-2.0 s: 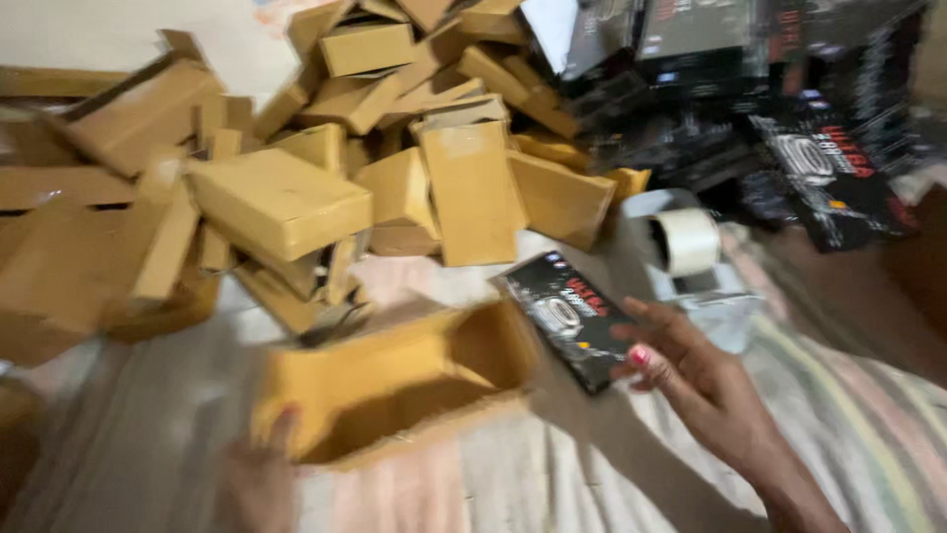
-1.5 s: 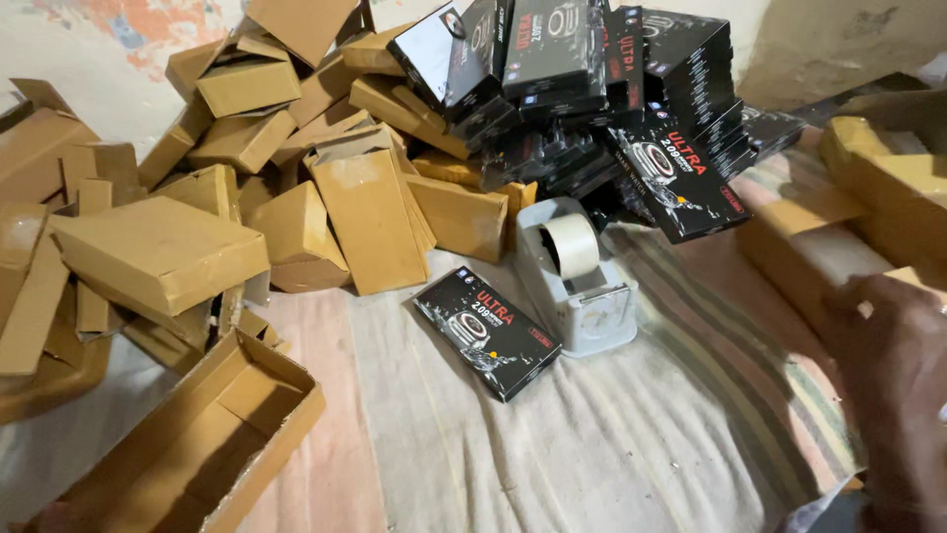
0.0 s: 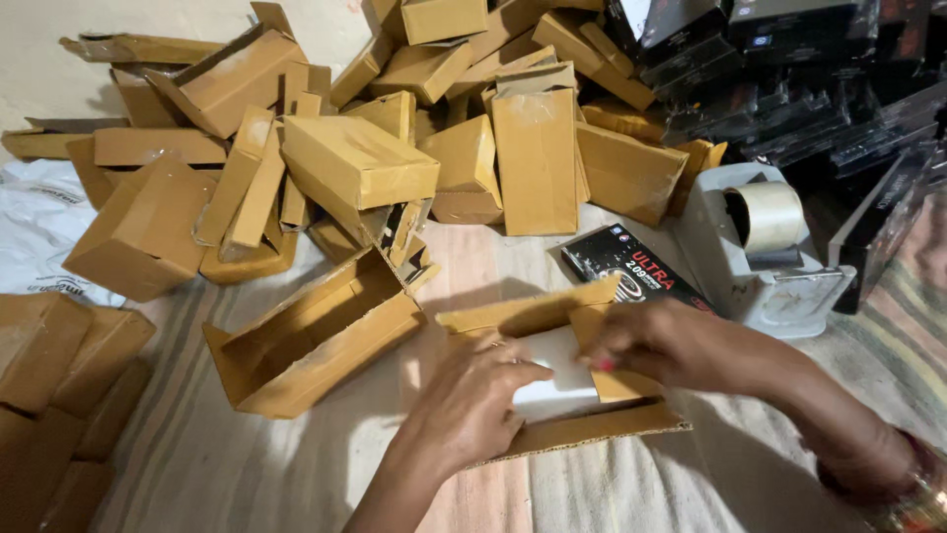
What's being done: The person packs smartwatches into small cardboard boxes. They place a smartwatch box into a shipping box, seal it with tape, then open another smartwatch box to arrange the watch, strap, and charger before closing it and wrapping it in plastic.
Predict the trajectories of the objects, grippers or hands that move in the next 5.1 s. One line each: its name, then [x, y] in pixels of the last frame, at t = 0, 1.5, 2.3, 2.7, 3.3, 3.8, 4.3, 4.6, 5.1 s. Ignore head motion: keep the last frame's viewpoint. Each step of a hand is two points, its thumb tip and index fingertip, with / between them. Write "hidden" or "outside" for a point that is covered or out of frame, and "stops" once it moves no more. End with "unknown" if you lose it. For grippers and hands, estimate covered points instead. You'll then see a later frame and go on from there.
black ULTRA smartwatch box: [633, 272] [681, 130] [544, 369] [529, 368] [526, 373] [546, 362] [534, 368] [543, 364] [532, 338]
small cardboard shipping box: [562, 373] [539, 379] [551, 380] [541, 379] [532, 379] [549, 370] stops
left hand: [512, 414]/[553, 373] [536, 473]/[483, 293] [498, 455]/[427, 308] [496, 452]/[442, 318] [516, 447]/[466, 331] [508, 394]/[452, 330] [455, 375]/[440, 331] [504, 393]/[482, 351] [464, 376]/[442, 331]
right hand: [607, 368]/[583, 363] [699, 168]/[718, 141] [535, 332]/[488, 316] [539, 356]/[518, 321] [534, 404]/[494, 365] [602, 325]/[603, 300] [575, 368]/[557, 311] [559, 349]/[556, 262] [627, 335]/[626, 267]

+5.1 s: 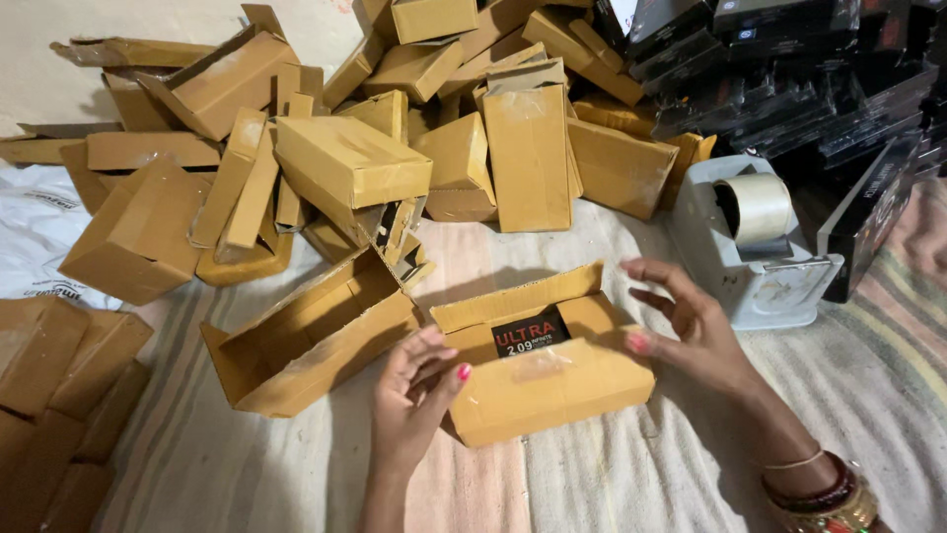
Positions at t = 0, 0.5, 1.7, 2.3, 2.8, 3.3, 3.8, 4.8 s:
black smartwatch box with white back: [867, 219] [867, 219] [867, 219] [867, 219] [867, 219] [867, 219] [878, 199] outside
left hand: [465, 375]/[443, 331] [470, 369]/[450, 335] [588, 431]/[543, 359] [588, 416]/[533, 337] stops
right hand: [627, 332]/[625, 264] [613, 331]/[604, 299] [613, 356]/[600, 323] [614, 352]/[627, 322] [617, 352]/[633, 323] [788, 288]/[826, 279] [804, 244]/[806, 267] [754, 254]/[788, 248]

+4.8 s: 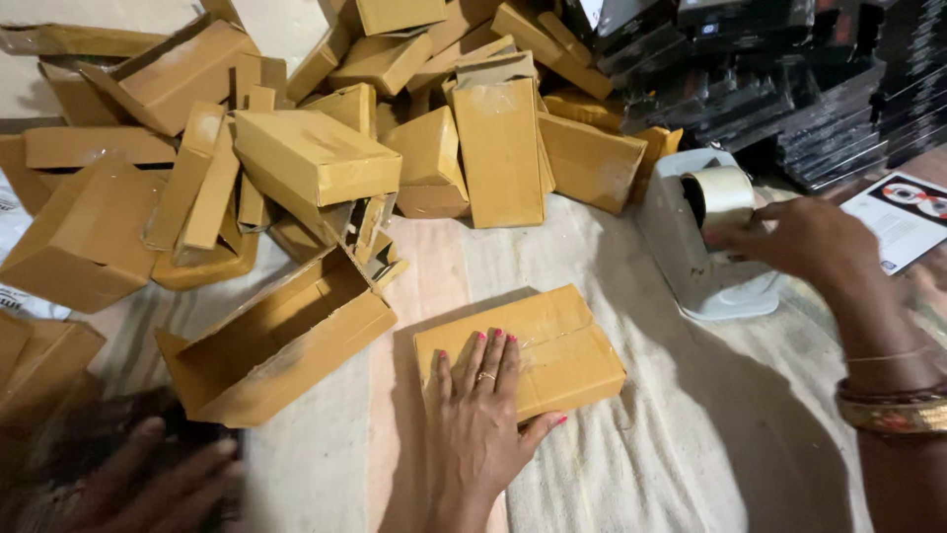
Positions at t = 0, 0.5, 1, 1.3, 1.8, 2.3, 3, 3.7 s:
small cardboard shipping box: [519, 360] [524, 356] [503, 373] stops
clear tape roll: [719, 198] [719, 198] [759, 194] [769, 199] [768, 192] [767, 195] [760, 197] [762, 202]
left hand: [565, 416]/[509, 340] [576, 386]/[527, 328] [711, 233]/[756, 161] [744, 258]/[766, 165] [746, 212]/[744, 209] [750, 229]/[745, 222] [710, 235]/[734, 176] [725, 226]/[760, 178]
right hand: [723, 248]/[754, 241] [757, 231]/[772, 220] [764, 231]/[759, 234] [780, 223]/[773, 228] [790, 208]/[779, 216] [765, 222]/[759, 242] [765, 221]/[761, 229] [794, 266]/[788, 275]

